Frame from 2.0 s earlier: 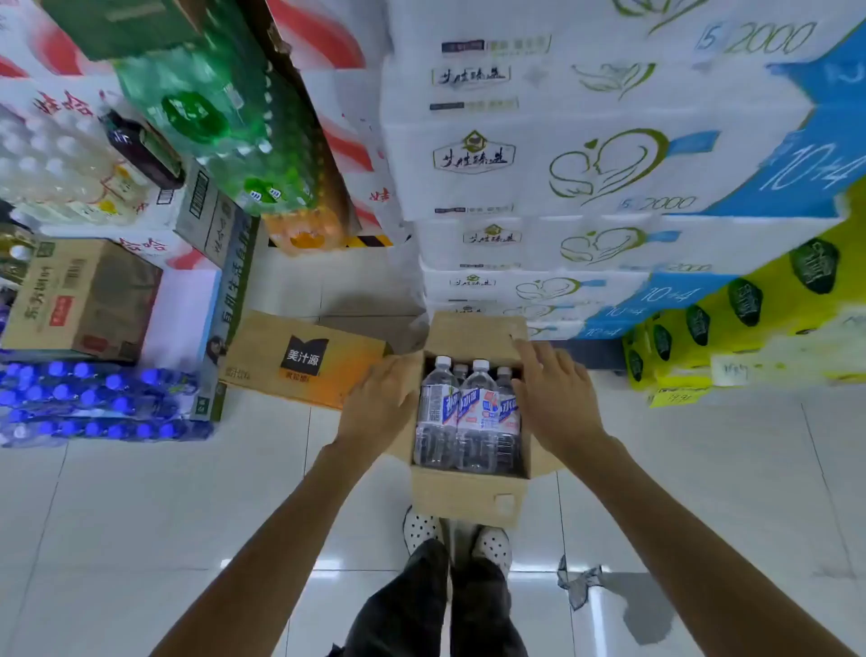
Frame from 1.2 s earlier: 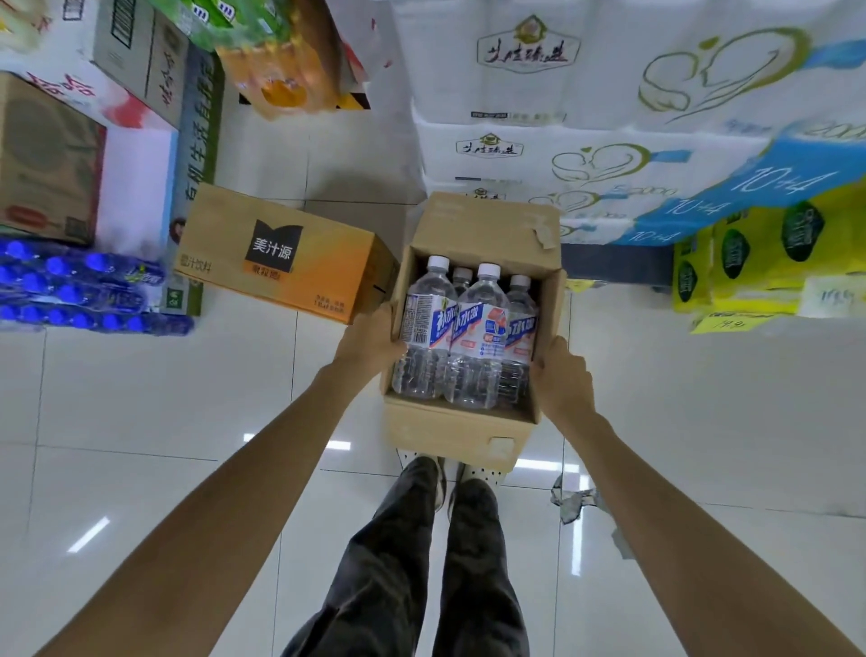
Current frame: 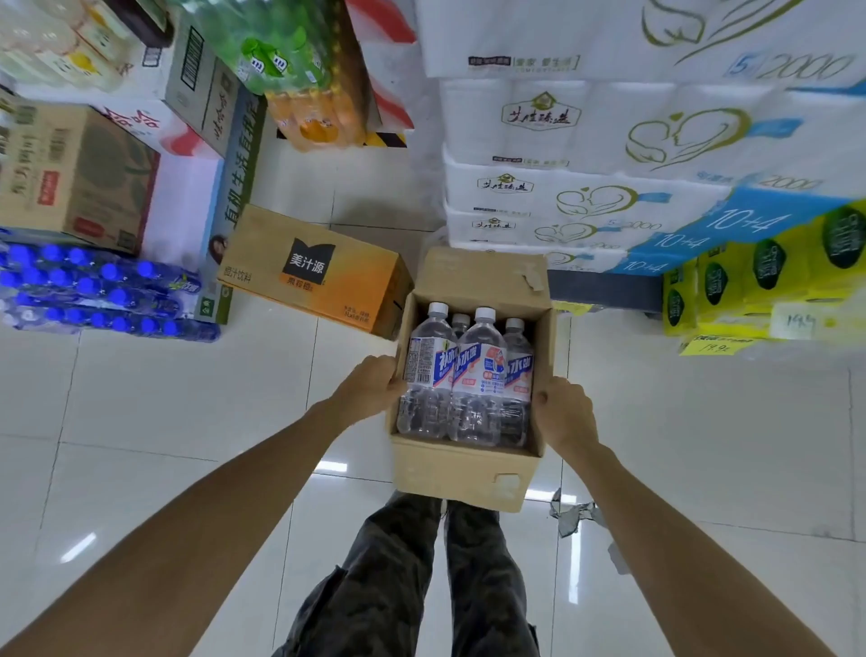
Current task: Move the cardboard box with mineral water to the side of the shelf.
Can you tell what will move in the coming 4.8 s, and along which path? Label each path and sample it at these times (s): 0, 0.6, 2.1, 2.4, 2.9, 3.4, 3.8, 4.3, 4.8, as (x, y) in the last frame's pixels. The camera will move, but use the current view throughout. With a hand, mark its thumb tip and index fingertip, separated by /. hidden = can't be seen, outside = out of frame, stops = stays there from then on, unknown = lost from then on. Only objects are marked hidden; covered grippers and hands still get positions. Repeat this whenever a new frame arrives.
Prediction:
open cardboard box: (470, 382) (377, 491) outside outside outside outside outside outside outside
blue-labeled water bottle: (429, 373) (324, 507) outside outside outside outside outside outside outside
blue-labeled water bottle: (478, 377) (382, 482) outside outside outside outside outside outside outside
blue-labeled water bottle: (459, 333) (332, 445) outside outside outside outside outside outside outside
blue-labeled water bottle: (514, 382) (429, 454) outside outside outside outside outside outside outside
left hand: (410, 382)/(399, 384) (311, 521)/(306, 527) outside outside outside outside outside outside outside
right hand: (539, 386)/(542, 400) (460, 447)/(469, 449) outside outside outside outside outside outside outside

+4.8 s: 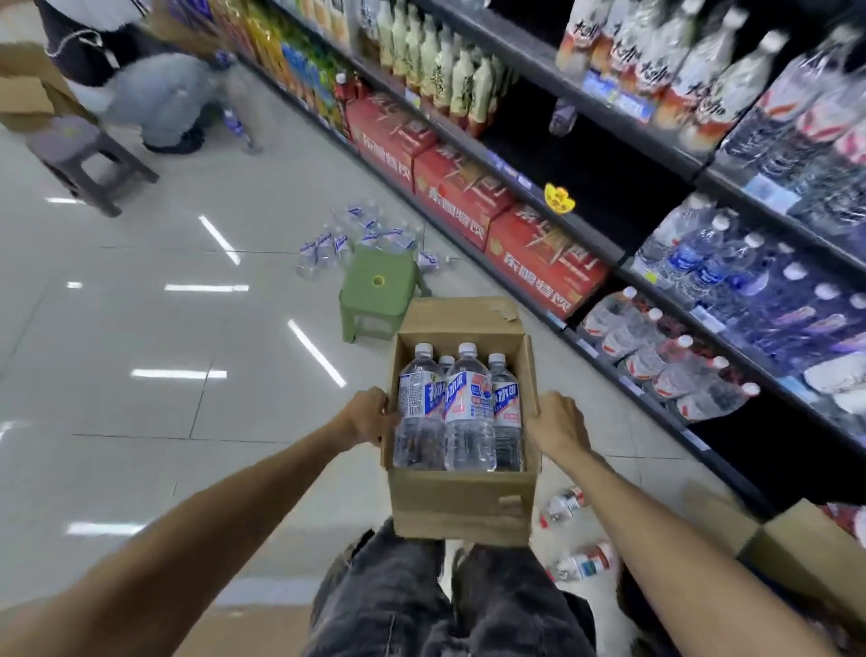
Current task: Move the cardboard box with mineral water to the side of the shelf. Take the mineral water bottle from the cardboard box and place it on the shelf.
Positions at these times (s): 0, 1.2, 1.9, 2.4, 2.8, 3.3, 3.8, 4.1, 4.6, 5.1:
open cardboard box: (463, 420) (571, 253) (592, 305) (557, 327) (538, 334) (528, 333) (521, 330) stops
blue-labeled water bottle: (421, 408) (548, 248) (583, 299) (557, 320) (543, 328) (538, 328) stops
blue-labeled water bottle: (468, 408) (566, 280) (580, 330) (550, 346) (536, 352) (532, 352) stops
blue-labeled water bottle: (447, 374) (577, 265) (601, 329) (570, 346) (557, 353) (552, 351) (549, 347) (548, 346) (542, 350) (542, 350)
blue-labeled water bottle: (505, 412) (593, 271) (598, 329) (557, 346) (539, 351) (529, 348) (522, 343) (521, 341) stops
left hand: (402, 413)/(395, 420) (544, 234)/(530, 230) (584, 277)/(581, 277) (557, 305)/(554, 301) (544, 315)/(542, 311) (537, 316)/(536, 308) (531, 314)/(530, 307) (541, 316)/(546, 307) (550, 339)/(561, 330) (542, 339)/(562, 332)
right hand: (527, 412)/(533, 416) (600, 301)/(591, 315) (588, 353)/(574, 355) (547, 369)/(537, 362) (534, 371)/(524, 370) (527, 367)/(516, 374) (524, 368)/(518, 374) (526, 367)/(535, 376) (550, 337)/(556, 360) (546, 340)/(554, 359)

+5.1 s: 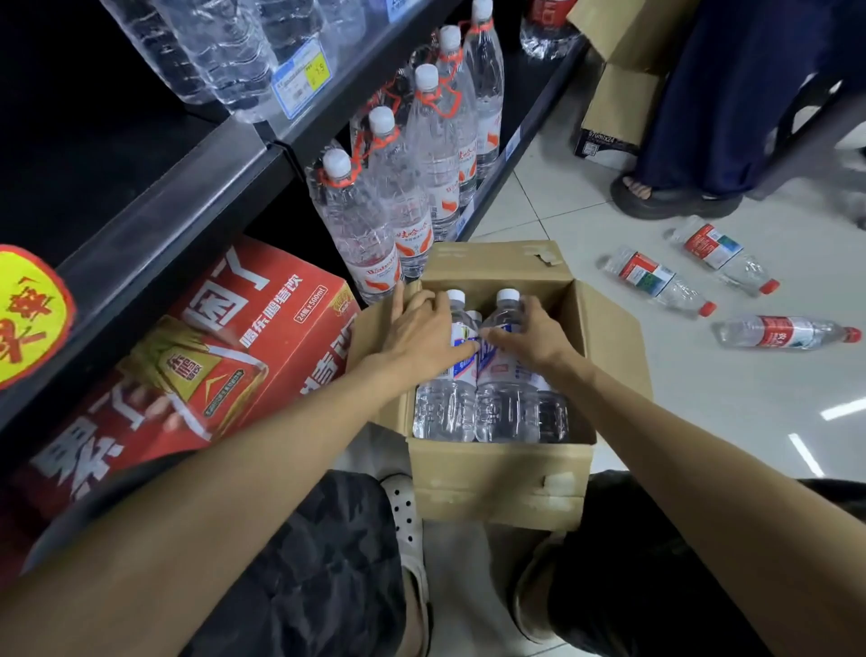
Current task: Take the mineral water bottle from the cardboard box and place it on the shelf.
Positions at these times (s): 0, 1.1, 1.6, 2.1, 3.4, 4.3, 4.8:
blue-labeled water bottle: (448, 368) (340, 184) outside outside outside outside outside
blue-labeled water bottle: (505, 368) (504, 178) outside outside outside outside outside
left hand: (481, 339)/(444, 304) (389, 177)/(302, 14) unknown
right hand: (482, 330)/(511, 310) (451, 187)/(474, 33) outside outside outside outside outside

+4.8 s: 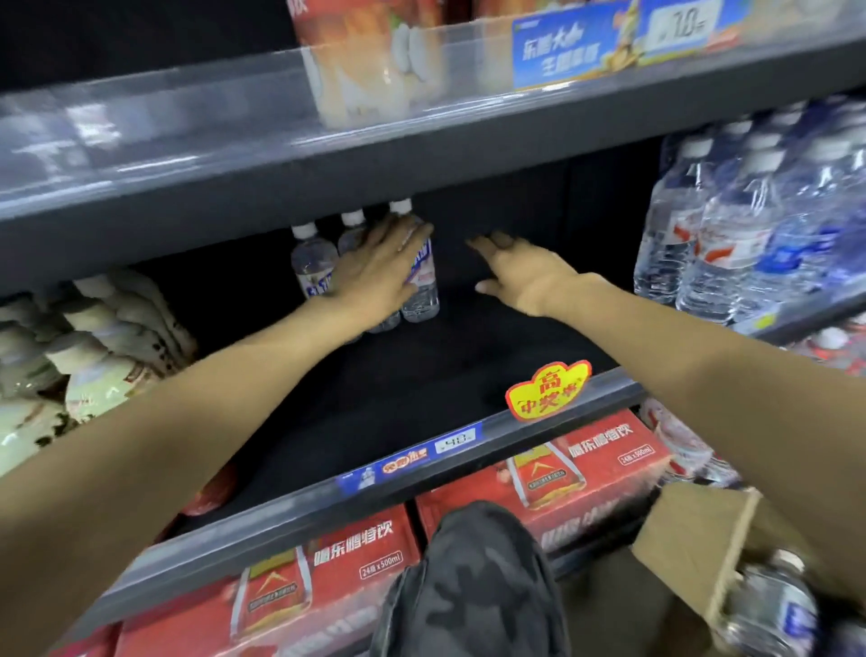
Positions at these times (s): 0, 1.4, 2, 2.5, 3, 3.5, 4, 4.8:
blue-labeled water bottle: (774, 610) (774, 610) (771, 625) (805, 620) (849, 585) outside (655, 249) (500, 289)
blue-labeled water bottle: outside outside outside outside outside outside (810, 247) (563, 270)
left hand: (411, 282)/(424, 220) (809, 603)/(820, 562) (807, 622)/(810, 563) (833, 646)/(830, 542) outside/(856, 504) outside (673, 279)/(669, 186) (521, 300)/(489, 226)
right hand: (477, 282)/(469, 234) outside (838, 620)/outside (842, 627)/outside outside outside (725, 273)/(751, 184) (549, 289)/(564, 216)

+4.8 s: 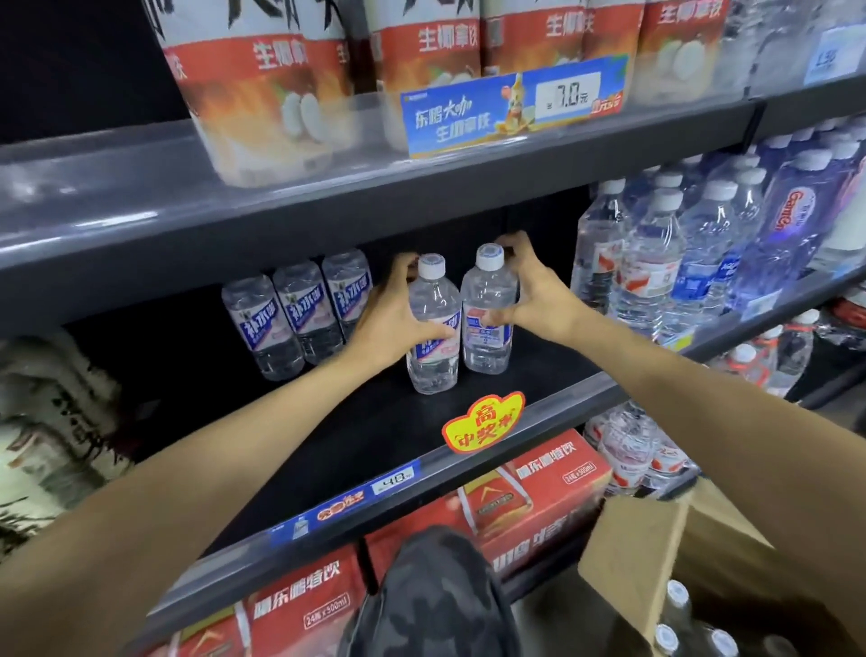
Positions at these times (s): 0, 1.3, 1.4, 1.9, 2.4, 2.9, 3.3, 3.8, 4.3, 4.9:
blue-labeled water bottle: (433, 325) (398, 285) (397, 286) (393, 284) (393, 284) (391, 287) (392, 285) (388, 273) stops
blue-labeled water bottle: (489, 310) (439, 277) (437, 276) (433, 272) (436, 271) (432, 272) stops
left hand: (456, 335)/(423, 261) (415, 280)/(395, 233) (414, 280)/(391, 230) (411, 287)/(386, 223) (418, 261)/(389, 220) (418, 255)/(390, 217) (415, 257)/(393, 214) (493, 286)/(499, 256) (719, 410)/(734, 383) (728, 590)/(739, 572)
right hand: (483, 322)/(494, 251) (444, 264)/(448, 235) (443, 262)/(445, 235) (438, 260)/(442, 236) (439, 242)/(438, 232) (434, 257)/(433, 225) (435, 272)/(453, 225) (558, 302)/(554, 281) (820, 491)/(808, 468) (768, 629)/(757, 595)

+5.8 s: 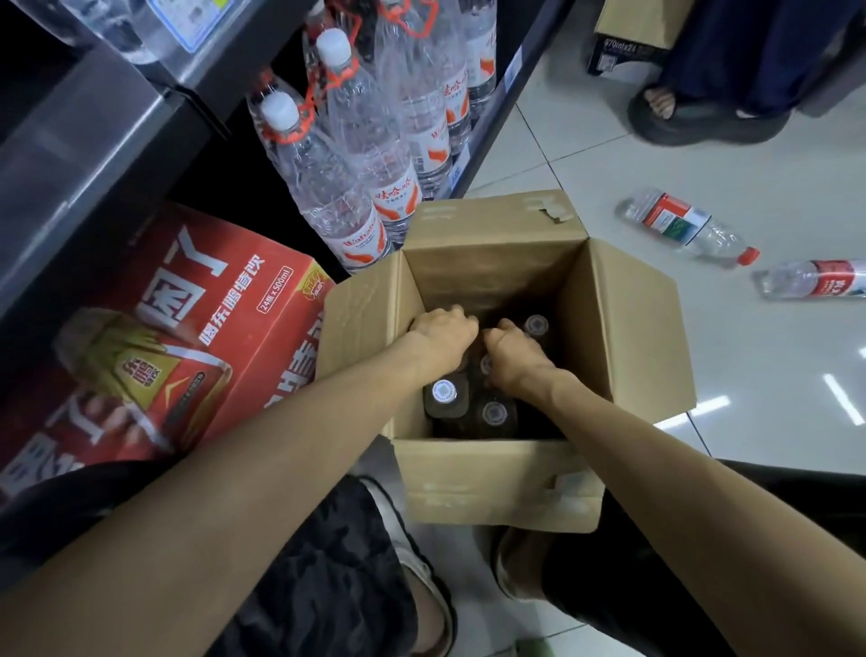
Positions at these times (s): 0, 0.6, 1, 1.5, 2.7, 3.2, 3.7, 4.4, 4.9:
blue-labeled water bottle: (449, 355) (438, 351) (404, 356) outside outside outside outside outside outside
blue-labeled water bottle: (492, 373) (497, 363) (533, 357) (379, 212) outside outside outside outside outside
left hand: (448, 343)/(461, 321) (431, 342)/(445, 317) (396, 323)/(402, 285) unknown
right hand: (486, 364)/(485, 338) (498, 338)/(487, 311) (529, 315)/(511, 250) outside unknown

